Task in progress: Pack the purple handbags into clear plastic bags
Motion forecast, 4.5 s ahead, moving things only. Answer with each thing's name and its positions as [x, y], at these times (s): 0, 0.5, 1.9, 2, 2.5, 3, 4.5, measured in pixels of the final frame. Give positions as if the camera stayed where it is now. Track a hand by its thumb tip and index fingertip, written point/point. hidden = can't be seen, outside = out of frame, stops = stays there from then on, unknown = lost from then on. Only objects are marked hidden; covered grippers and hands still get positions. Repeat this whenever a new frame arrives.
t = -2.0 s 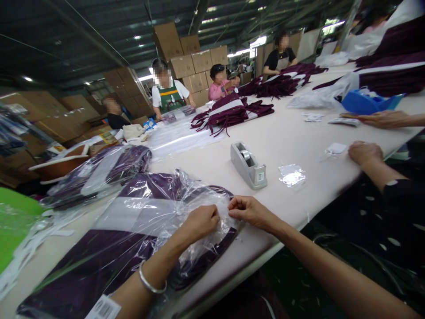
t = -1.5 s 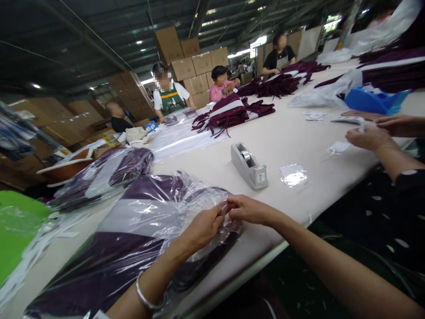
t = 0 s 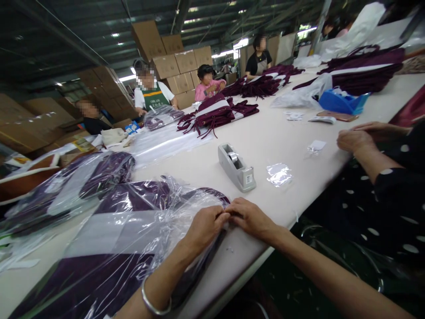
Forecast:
strip of clear tape: hidden hidden [244, 166] [243, 164] [240, 163] [253, 190] hidden
left hand: [225, 211]/[225, 217] [217, 196]/[215, 197] [217, 208]/[218, 210] [217, 209]/[218, 210] [217, 208]/[218, 208] [218, 208]/[219, 208] [216, 205]/[219, 206]
right hand: [230, 218]/[223, 217] [227, 212]/[226, 216] [245, 159]/[247, 167] [242, 158]/[245, 166] [238, 155]/[243, 158] [251, 188]/[262, 188] [218, 192]/[215, 185]

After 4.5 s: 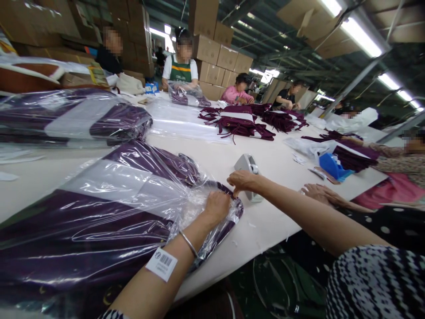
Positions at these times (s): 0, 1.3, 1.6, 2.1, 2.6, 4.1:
purple handbag bundle in clear plastic bag: [120, 206] [151, 219] [143, 216] [138, 225] hidden [68, 239]
left hand: [228, 201]/[227, 204] [118, 284]/[121, 242] [89, 301]/[103, 263] outside/[199, 228] unknown
right hand: [233, 192]/[233, 185] [224, 189]/[219, 184] [222, 188]/[222, 188] [222, 169]/[220, 165] unknown

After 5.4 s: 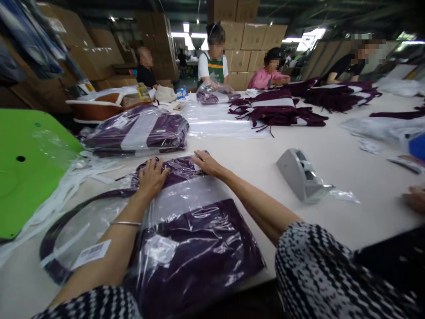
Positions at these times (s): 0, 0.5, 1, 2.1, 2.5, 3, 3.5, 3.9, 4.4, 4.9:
purple handbag bundle in clear plastic bag: [179, 226] [170, 226] [164, 251] [174, 247] [164, 245] [155, 242] [150, 240] [161, 260] [168, 265] [170, 259]
left hand: [169, 171]/[163, 163] [171, 266]/[170, 239] [242, 281]/[248, 255] [248, 258]/[261, 244] [235, 236]/[242, 221] [206, 242]/[214, 225] [198, 234]/[203, 226] [221, 278]/[234, 258] [245, 266]/[250, 258] [237, 290]/[247, 273]
right hand: [193, 162]/[195, 155] [221, 239]/[218, 214] [262, 273]/[258, 246] [252, 264]/[248, 226] [240, 256]/[236, 234] [223, 243]/[222, 220] [218, 231]/[221, 221] [245, 277]/[244, 265] [254, 294]/[245, 273] [258, 288]/[246, 280]

